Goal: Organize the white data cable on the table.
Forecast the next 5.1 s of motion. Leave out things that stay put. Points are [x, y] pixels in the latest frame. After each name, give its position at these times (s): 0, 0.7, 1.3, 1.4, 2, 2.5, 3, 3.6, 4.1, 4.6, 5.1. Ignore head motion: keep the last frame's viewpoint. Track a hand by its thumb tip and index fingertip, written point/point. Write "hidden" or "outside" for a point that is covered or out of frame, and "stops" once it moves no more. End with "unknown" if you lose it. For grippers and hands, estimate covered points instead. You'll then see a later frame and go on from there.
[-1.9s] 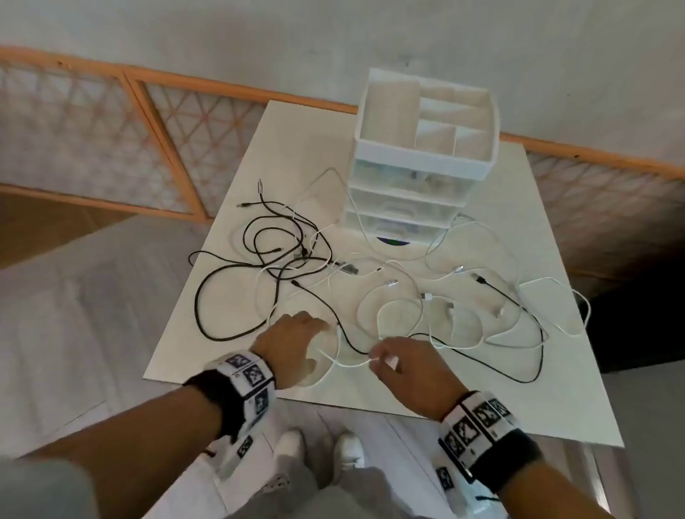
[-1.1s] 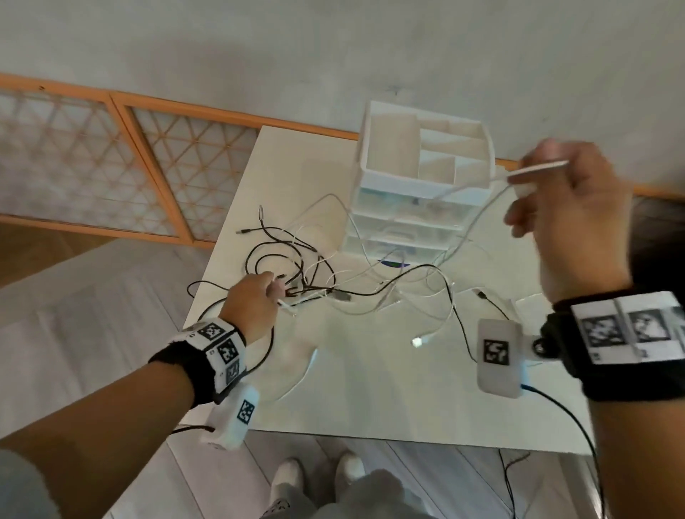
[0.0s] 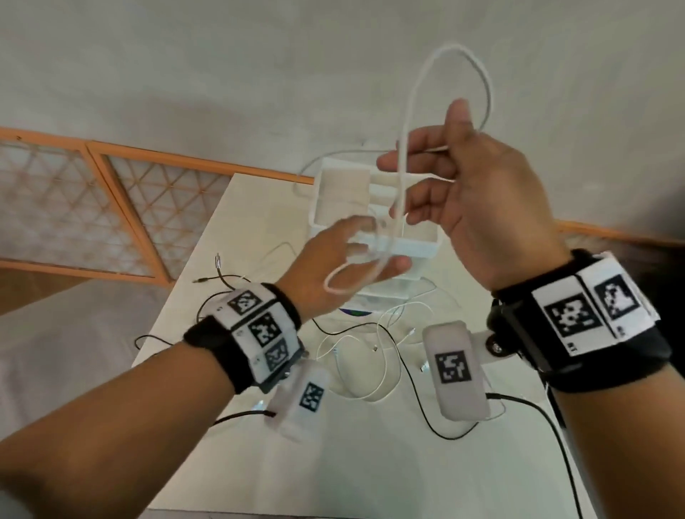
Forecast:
bunch of white data cables: [407, 139] [414, 238] [400, 228] [383, 219] [378, 295] [379, 251] [358, 211] [364, 264] [374, 283] [401, 295] [384, 287]
left hand: [407, 260]/[389, 236] [404, 239]/[409, 256] [289, 326]/[291, 350] [296, 305]/[302, 326] [317, 307]/[327, 328] [340, 277]/[354, 286] [295, 178]/[277, 206] [296, 243]/[281, 275] [350, 256]/[336, 289] [329, 304]/[322, 325] [320, 307]/[304, 328]
right hand: [459, 107]/[405, 154] [431, 202]/[403, 233] [544, 172]/[540, 158] [499, 208]/[502, 202] [426, 338]/[438, 318] [397, 281]/[397, 273] [422, 304]/[429, 321] [483, 252]/[487, 209] [395, 303]/[385, 310] [469, 271]/[455, 267] [358, 407]/[356, 394]

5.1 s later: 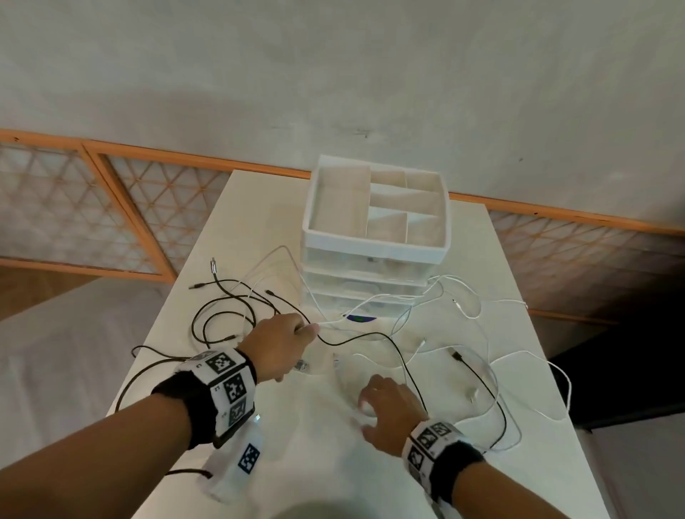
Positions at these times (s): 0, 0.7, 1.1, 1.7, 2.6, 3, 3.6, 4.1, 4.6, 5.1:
bunch of white data cables: [385, 299] [366, 284] [385, 288] [386, 291] [387, 291] [401, 316] [426, 318] [410, 316] [408, 315] [397, 282]
left hand: [316, 321]/[298, 344] [338, 284]/[340, 305] [314, 285]/[330, 285] [270, 285]/[269, 297] [346, 259]/[344, 284] [329, 339]/[329, 356] [344, 321]/[328, 353] [322, 325]/[309, 351] [325, 326]/[317, 348] [332, 261]/[336, 284]
right hand: [360, 423]/[358, 408] [390, 285]/[391, 288] [448, 319]/[452, 331] [499, 179]/[510, 166] [423, 299]/[436, 244] [442, 287]/[443, 256] [467, 406]/[466, 402] [483, 377]/[471, 384] [470, 403]/[479, 408] [451, 315]/[433, 300]

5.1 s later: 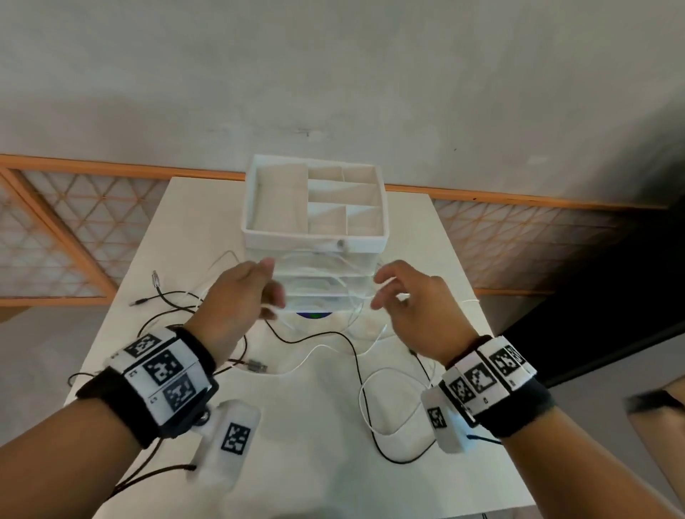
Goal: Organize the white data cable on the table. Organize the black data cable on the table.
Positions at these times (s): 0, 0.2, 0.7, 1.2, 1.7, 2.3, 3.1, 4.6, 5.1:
bunch of white data cables: [337, 273] [325, 255] [318, 260] [340, 263] [333, 268] [369, 286] [358, 285] [316, 310] [316, 291]
thin black data cable: [362, 385] [362, 385] [362, 385] [362, 385] [362, 385] [362, 385] [375, 355] [325, 241] [330, 274]
left hand: [271, 258]/[276, 281] [295, 244]/[296, 268] [227, 246]/[237, 259] [244, 284]/[237, 315] [245, 249]/[227, 283] [309, 317]/[273, 334] [288, 306]/[289, 327] [229, 300]/[200, 342] [275, 278]/[248, 297]
right hand: [392, 298]/[374, 286] [328, 298]/[310, 303] [371, 265]/[384, 272] [444, 134]/[442, 164] [442, 268]/[437, 246] [425, 258]/[424, 249] [428, 328]/[420, 325] [417, 184]/[414, 207] [355, 296]/[359, 239]

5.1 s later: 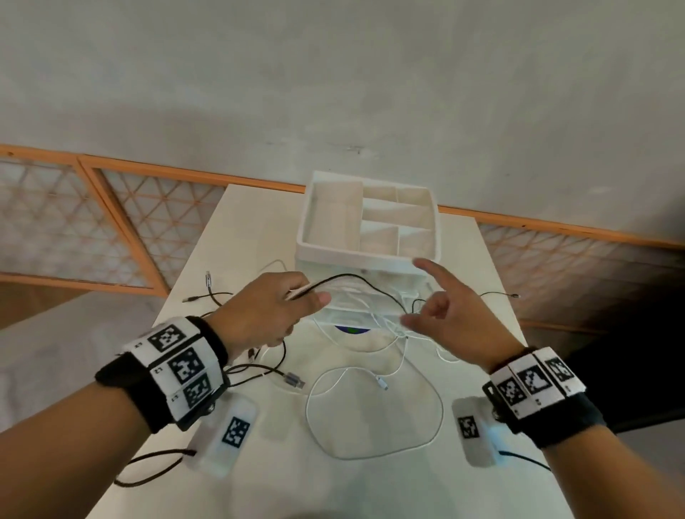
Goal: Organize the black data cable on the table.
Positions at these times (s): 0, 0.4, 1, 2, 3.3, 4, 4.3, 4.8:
bunch of white data cables: [369, 310] [381, 327] [386, 338] [362, 317] [357, 239] [359, 288] [360, 289] [359, 305]
thin black data cable: [391, 296] [387, 327] [410, 324] [388, 329] [398, 274] [333, 287] [351, 288] [344, 298]
white data cable: [375, 428] [375, 428] [405, 398] [441, 372] [347, 238] [456, 229] [490, 283] [480, 275]
left hand: [330, 293]/[303, 309] [320, 345]/[287, 368] [291, 338]/[285, 363] [270, 295]/[265, 324] [337, 247]/[350, 273] [252, 224]/[257, 246] [264, 241]/[269, 263] [274, 258]/[283, 278]
right hand: [404, 318]/[411, 261] [439, 312]/[438, 318] [382, 408]/[376, 397] [423, 379]/[442, 363] [373, 224]/[365, 224] [555, 201]/[535, 221] [568, 140]/[532, 141] [497, 149]/[505, 123]

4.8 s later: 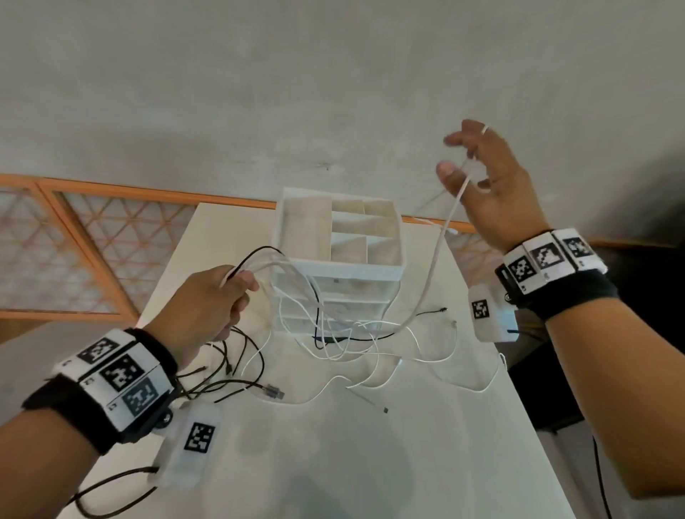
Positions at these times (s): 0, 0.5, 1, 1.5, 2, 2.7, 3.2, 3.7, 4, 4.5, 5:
bunch of white data cables: [332, 310] [351, 302] [368, 312] [341, 345] [330, 369] [302, 334] [340, 337] [351, 308] [362, 318] [354, 334] [310, 351]
thin black data cable: [318, 305] [344, 313] [368, 305] [346, 343] [339, 356] [326, 329] [355, 343] [360, 330] [361, 333] [354, 332] [380, 346]
left hand: [248, 272]/[258, 290] [330, 251]/[316, 291] [277, 345]/[252, 365] [321, 355]/[321, 370] [239, 426]/[236, 424] [278, 351]/[286, 363] [283, 336]/[282, 357] [315, 312]/[312, 337] [312, 318]/[307, 341] [298, 349]/[280, 362] [303, 345]/[291, 365]
right hand: [444, 165]/[449, 143] [352, 295]/[361, 224] [458, 278]/[454, 276] [334, 371]/[325, 330] [355, 381]/[364, 326] [303, 354]/[312, 369] [422, 290]/[441, 259] [363, 290]/[374, 297] [407, 289]/[404, 271] [413, 326]/[418, 329] [307, 369]/[312, 360]

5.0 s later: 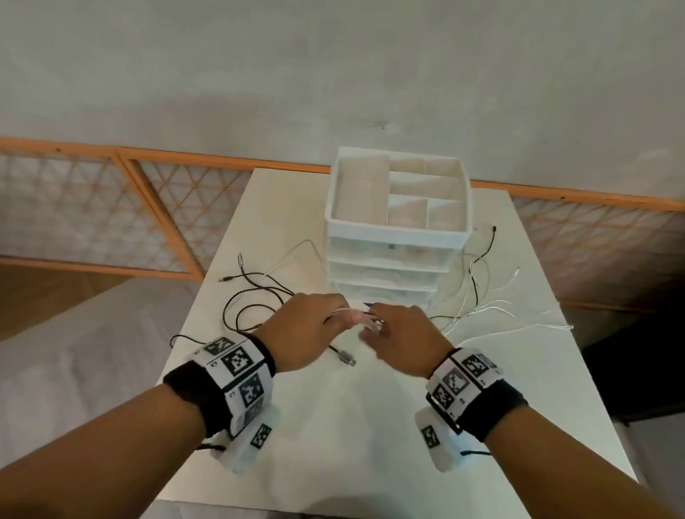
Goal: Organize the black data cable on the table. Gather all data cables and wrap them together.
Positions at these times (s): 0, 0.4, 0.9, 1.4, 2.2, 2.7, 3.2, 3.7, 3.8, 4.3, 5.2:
bunch of white data cables: [364, 317] [381, 325] [375, 303] [417, 286] [398, 296] [398, 281] [391, 316] [393, 308] [373, 297] [362, 351] [367, 328]
thin black data cable: [439, 317] [400, 304] [438, 311] [466, 311] [451, 294] [456, 297] [444, 306] [416, 316] [461, 274] [383, 337] [424, 301]
thick black data cable: [334, 351] [334, 351] [313, 361] [376, 382] [432, 247] [453, 233] [459, 301] [384, 318] [384, 306] [382, 355] [365, 330]
left hand: [357, 309]/[345, 328] [312, 315]/[287, 334] [316, 303]/[322, 314] [375, 295]/[379, 312] [317, 271]/[304, 291] [282, 271]/[283, 290] [310, 284]/[305, 300] [341, 288]/[329, 304] [367, 302]/[362, 315] [289, 343]/[287, 342] [302, 363]/[301, 351]
right hand: [360, 334]/[365, 325] [326, 373]/[323, 333] [349, 328]/[349, 327] [371, 319]/[367, 333] [493, 241]/[492, 253] [561, 188]/[532, 206] [528, 186]/[533, 182] [420, 303]/[417, 250] [354, 324]/[352, 263] [405, 359]/[412, 298] [350, 329]/[352, 353]

